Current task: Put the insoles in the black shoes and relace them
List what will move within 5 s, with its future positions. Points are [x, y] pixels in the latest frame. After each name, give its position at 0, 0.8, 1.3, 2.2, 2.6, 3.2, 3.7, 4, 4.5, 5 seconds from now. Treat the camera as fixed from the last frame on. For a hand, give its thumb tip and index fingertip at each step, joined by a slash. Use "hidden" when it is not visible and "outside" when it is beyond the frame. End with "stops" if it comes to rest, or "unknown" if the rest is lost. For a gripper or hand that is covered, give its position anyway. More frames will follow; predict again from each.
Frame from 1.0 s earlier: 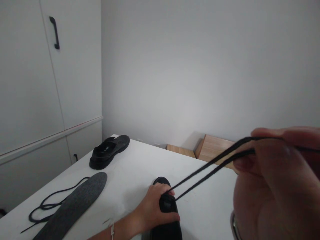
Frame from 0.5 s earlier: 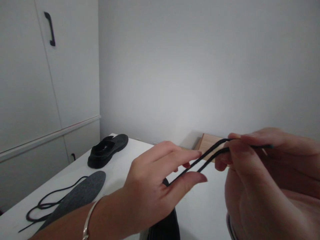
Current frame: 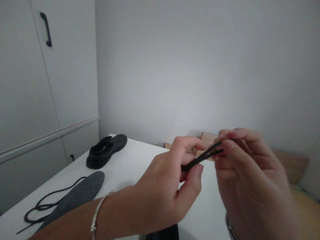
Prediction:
black shoe: [163, 232] [163, 232] [163, 232] [163, 232] [163, 232] [164, 205] [166, 211] [162, 207] stops
black shoelace: [200, 159] [163, 189] [161, 193] [161, 194] [162, 193] [165, 194] [166, 195] [170, 192] [181, 183] [177, 184]
left hand: [200, 167]/[209, 151] [101, 138]/[103, 141] [144, 191]/[147, 195] [151, 195]/[152, 199] [149, 197]/[153, 203] [154, 210]/[160, 196] [156, 199]/[160, 202] [164, 188]/[168, 191] [187, 156]/[191, 161] [187, 166]/[190, 164]
right hand: [222, 140]/[228, 137] [262, 190]/[263, 189] [177, 196]/[175, 198] [179, 199]/[172, 201] [180, 200]/[172, 201] [178, 213]/[167, 195] [177, 204]/[165, 199] [173, 191]/[168, 188] [204, 161]/[204, 163] [186, 167]/[184, 161]

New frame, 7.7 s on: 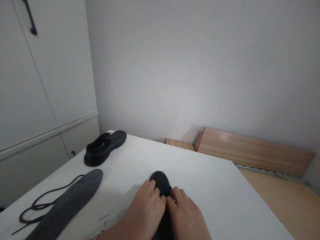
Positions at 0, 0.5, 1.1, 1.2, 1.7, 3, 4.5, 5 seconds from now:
black shoelace: [167, 195] [175, 201] [173, 196] [171, 196] [164, 197] [161, 198] [170, 206] [169, 201]
left hand: [157, 198]/[159, 204] [161, 166]/[162, 172] [179, 194]/[180, 188] [174, 190]/[176, 189] [159, 174]/[159, 180] [152, 211]/[153, 211] [163, 191]/[168, 189] [167, 208]/[175, 214]
right hand: [177, 208]/[165, 205] [208, 175]/[205, 175] [178, 185]/[175, 187] [177, 187]/[173, 180] [197, 179]/[190, 185] [177, 210]/[170, 214] [184, 200]/[180, 206] [177, 195]/[169, 191]

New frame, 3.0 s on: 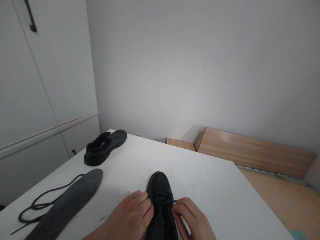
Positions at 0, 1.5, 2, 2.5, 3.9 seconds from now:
black shoelace: [162, 199] [171, 208] [170, 203] [169, 205] [171, 208]
left hand: [152, 212]/[154, 212] [164, 192]/[169, 190] [168, 210]/[176, 216] [161, 208]/[169, 216] [174, 216]/[172, 220]
right hand: [178, 211]/[171, 215] [186, 202]/[182, 209] [178, 197]/[170, 193] [176, 202]/[172, 207] [177, 200]/[170, 204]

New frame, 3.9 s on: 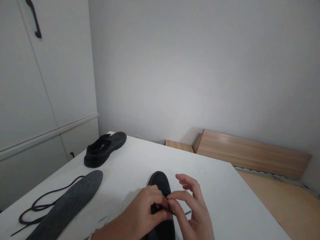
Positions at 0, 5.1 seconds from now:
black shoe: [104, 149] [143, 204]
black shoelace: [170, 207] [213, 174]
gray insole: [69, 205] [175, 187]
left hand: [173, 215]/[170, 219] [154, 211]/[151, 192]
right hand: [175, 199]/[168, 202] [173, 210]/[173, 212]

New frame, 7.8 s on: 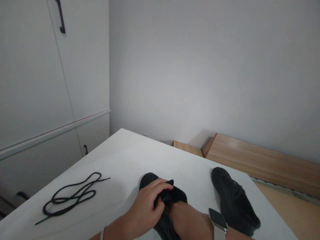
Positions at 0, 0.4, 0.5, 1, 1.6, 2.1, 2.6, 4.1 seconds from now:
black shoe: [164, 205] [164, 205] [164, 205] [164, 204] [159, 210] stops
black shoelace: [72, 195] [72, 195] [72, 195] [72, 195] [72, 195] [91, 185] [116, 195] [165, 190]
left hand: [157, 204]/[175, 190] [157, 204]/[175, 191] [157, 203]/[175, 190] [158, 203]/[174, 190] [161, 219]/[181, 216] [91, 188]/[87, 190] [116, 175]/[111, 185] [109, 160]/[110, 152]

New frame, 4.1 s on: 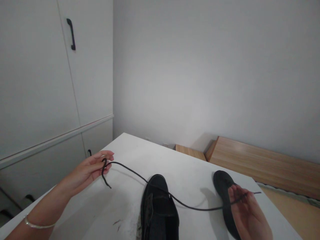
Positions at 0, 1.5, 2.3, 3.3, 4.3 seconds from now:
black shoe: [159, 211] [159, 211] [159, 211] [160, 214] [159, 219]
black shoelace: [162, 189] [162, 186] [156, 186] [128, 215] [170, 194]
left hand: [111, 162]/[112, 154] [140, 194]/[143, 199] [147, 196]/[155, 194] [150, 199]/[151, 201] [174, 178]/[173, 181]
right hand: [246, 189]/[243, 191] [177, 198]/[176, 202] [174, 198]/[169, 202] [173, 198]/[166, 196] [172, 180]/[173, 178]

